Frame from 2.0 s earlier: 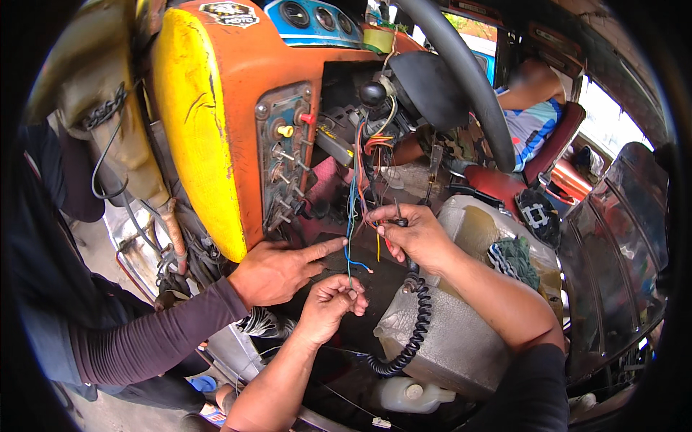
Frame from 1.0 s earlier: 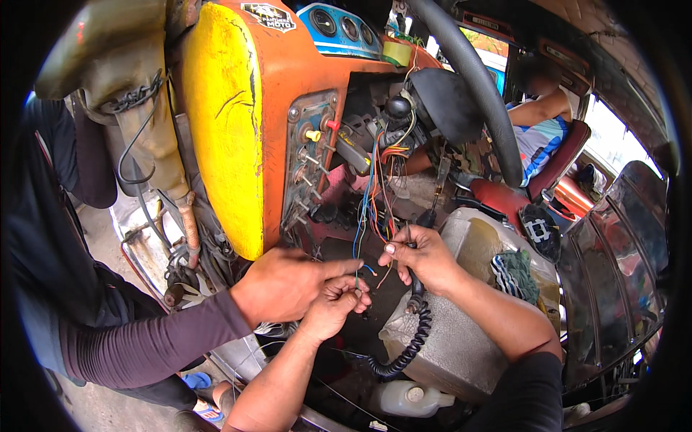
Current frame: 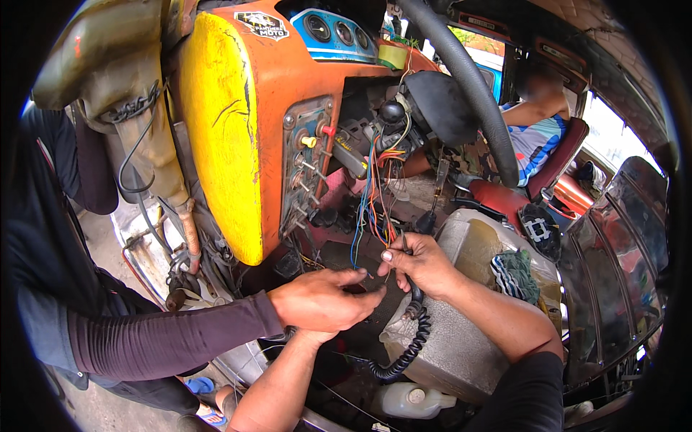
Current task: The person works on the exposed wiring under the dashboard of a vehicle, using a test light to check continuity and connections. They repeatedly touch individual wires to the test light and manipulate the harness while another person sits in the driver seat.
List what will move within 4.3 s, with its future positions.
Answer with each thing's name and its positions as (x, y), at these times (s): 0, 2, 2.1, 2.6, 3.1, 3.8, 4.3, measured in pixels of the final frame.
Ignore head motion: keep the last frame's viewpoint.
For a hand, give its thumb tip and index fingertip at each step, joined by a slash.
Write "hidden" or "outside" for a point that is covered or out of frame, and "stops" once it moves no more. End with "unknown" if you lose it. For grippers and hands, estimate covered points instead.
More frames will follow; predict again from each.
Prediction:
left hand: (352, 281)/(361, 276) (353, 298)/(362, 293) (354, 296)/(363, 290) (358, 290)/(362, 279) (363, 288)/(365, 279) (359, 283)/(359, 288) unknown
right hand: (385, 253)/(387, 258) (383, 260)/(384, 265) (381, 262)/(382, 265) (382, 260)/(384, 261) (383, 260)/(385, 262) (393, 252)/(391, 246) (390, 278)/(385, 269)

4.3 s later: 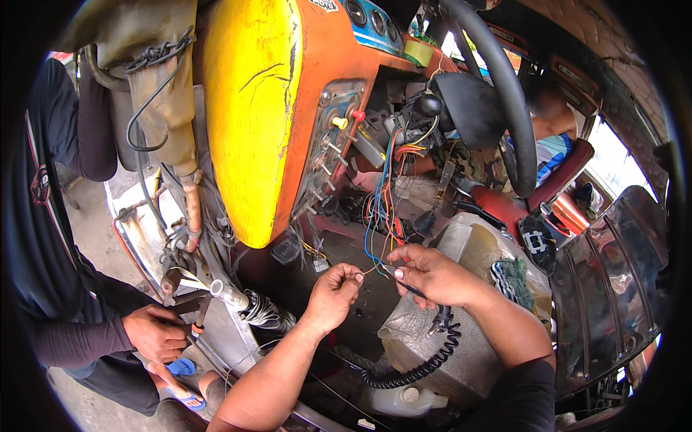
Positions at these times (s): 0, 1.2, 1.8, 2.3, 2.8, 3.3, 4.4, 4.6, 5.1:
right hand: (396, 273)/(390, 263) (389, 275)/(382, 275) stops

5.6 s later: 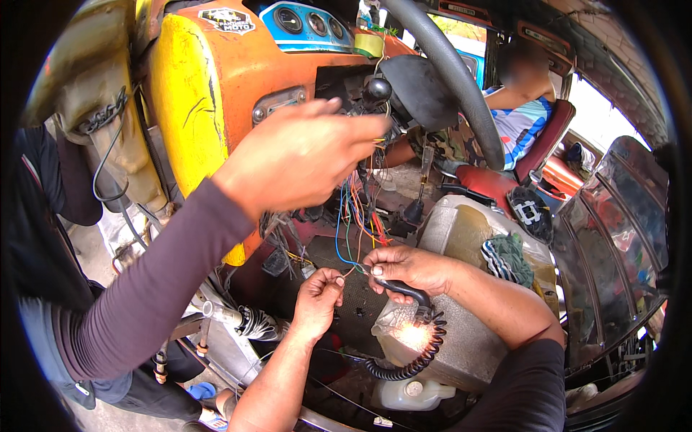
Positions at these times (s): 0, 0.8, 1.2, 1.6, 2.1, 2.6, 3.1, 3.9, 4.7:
black test light with coiled cord: (419, 296) (418, 295) (419, 295) (419, 296) (417, 292) (423, 282) (428, 281) (430, 284) (447, 287)
left hand: (341, 279)/(343, 281) (342, 279)/(342, 283) (341, 279)/(341, 283) (339, 278)/(340, 283) (341, 279)/(341, 283) (342, 279)/(342, 283) (339, 277)/(340, 281) (353, 277)/(352, 267) (342, 278)/(341, 269)
right hand: (371, 268)/(363, 273) (372, 269)/(365, 272) (372, 269)/(365, 273) (372, 268)/(363, 273) (375, 264)/(364, 266) (386, 249)/(373, 252) (384, 251)/(376, 255) (378, 257)/(371, 262) (390, 270)/(385, 275)

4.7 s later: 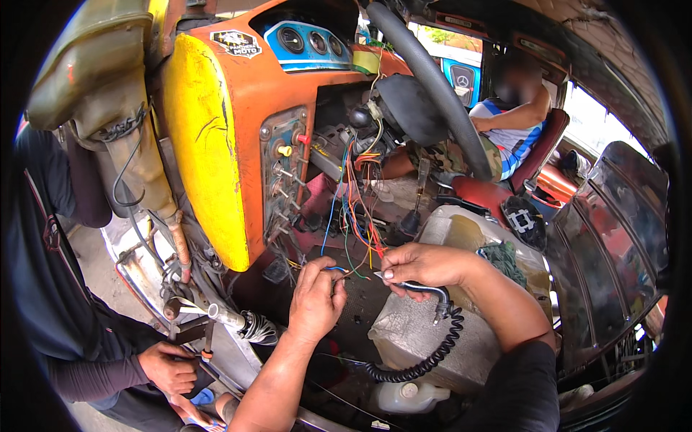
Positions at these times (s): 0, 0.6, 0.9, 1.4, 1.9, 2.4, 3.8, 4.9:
black test light with coiled cord: (440, 293) (429, 300) (419, 294) (446, 274) (444, 276) (444, 276) (432, 290) (414, 321)
left hand: (340, 285)/(339, 276) (337, 284)/(337, 277) (321, 275)/(319, 270) (322, 277)/(318, 272) (323, 277)/(321, 273) (323, 278)/(321, 274) (331, 281)/(329, 278) (350, 291)/(346, 284)
right hand: (385, 276)/(380, 281) (374, 284)/(373, 288) (372, 273)/(370, 279) (403, 253)/(396, 244) (399, 258)/(392, 247) (399, 256)/(390, 248) (383, 271)/(377, 266) (364, 294)/(360, 274)

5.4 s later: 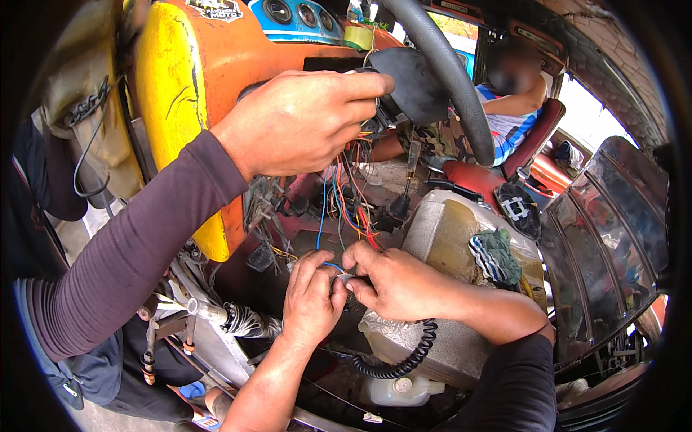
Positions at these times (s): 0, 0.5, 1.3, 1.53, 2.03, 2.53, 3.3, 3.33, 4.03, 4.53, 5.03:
black test light with coiled cord: (409, 313) (409, 312) (413, 314) (414, 311) (417, 314) (431, 275) (432, 260) (433, 261) (430, 264) (449, 252) (419, 282)
bundle of multicolored wires: (345, 207) (344, 204) (345, 202) (344, 202) (344, 202) (343, 197) (344, 197) (343, 197) (345, 195) (348, 190) (350, 198)
left hand: (339, 281)/(333, 273) (339, 279)/(333, 272) (336, 281)/(332, 275) (335, 281)/(331, 275) (333, 283)/(329, 279) (321, 277)/(316, 273) (316, 280)/(313, 278) (316, 279)/(312, 277) (319, 276)/(314, 273) (310, 267)/(307, 262) (287, 305)/(282, 300)
right hand: (355, 284)/(354, 263) (356, 281)/(353, 263) (354, 285)/(352, 267) (355, 289)/(356, 264) (356, 283)/(351, 265) (382, 237)/(381, 224) (384, 222)/(387, 218) (383, 226)/(387, 221) (380, 242)/(386, 241) (417, 192)/(412, 203) (374, 235)/(373, 245)

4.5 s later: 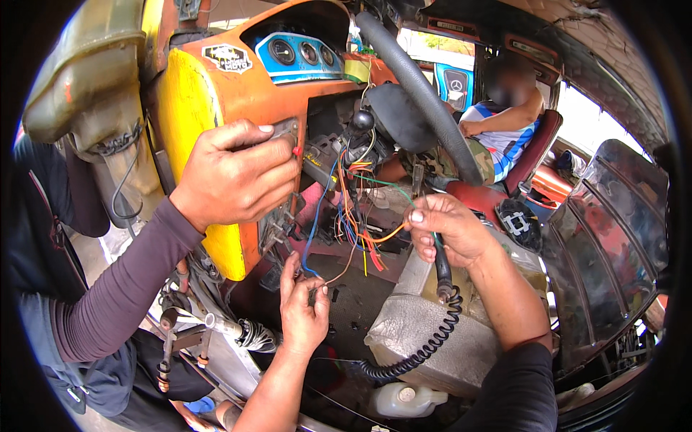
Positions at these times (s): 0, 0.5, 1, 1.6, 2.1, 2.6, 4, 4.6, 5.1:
black test light with coiled cord: (442, 268) (416, 296) (398, 307) (396, 308) (410, 290) (409, 292) (407, 296) (399, 306) (399, 315)
bundle of multicolored wires: (351, 216) (353, 223) (349, 220) (350, 222) (349, 230) (348, 230) (351, 224) (346, 224) (346, 218)
left hand: (319, 286)/(316, 282) (297, 320)/(293, 315) (346, 281)/(340, 266) (348, 285)/(343, 275) (325, 315)/(321, 312) (320, 316)/(318, 317) (350, 303)/(343, 292) (358, 282)/(353, 270) (344, 272)/(349, 267)
right hand: (411, 216)/(408, 226) (374, 256)/(374, 264) (358, 263)/(356, 278) (354, 265)/(356, 281) (380, 245)/(382, 258) (380, 246)/(385, 260) (370, 256)/(372, 269) (359, 264)/(365, 283) (350, 272)/(353, 289)

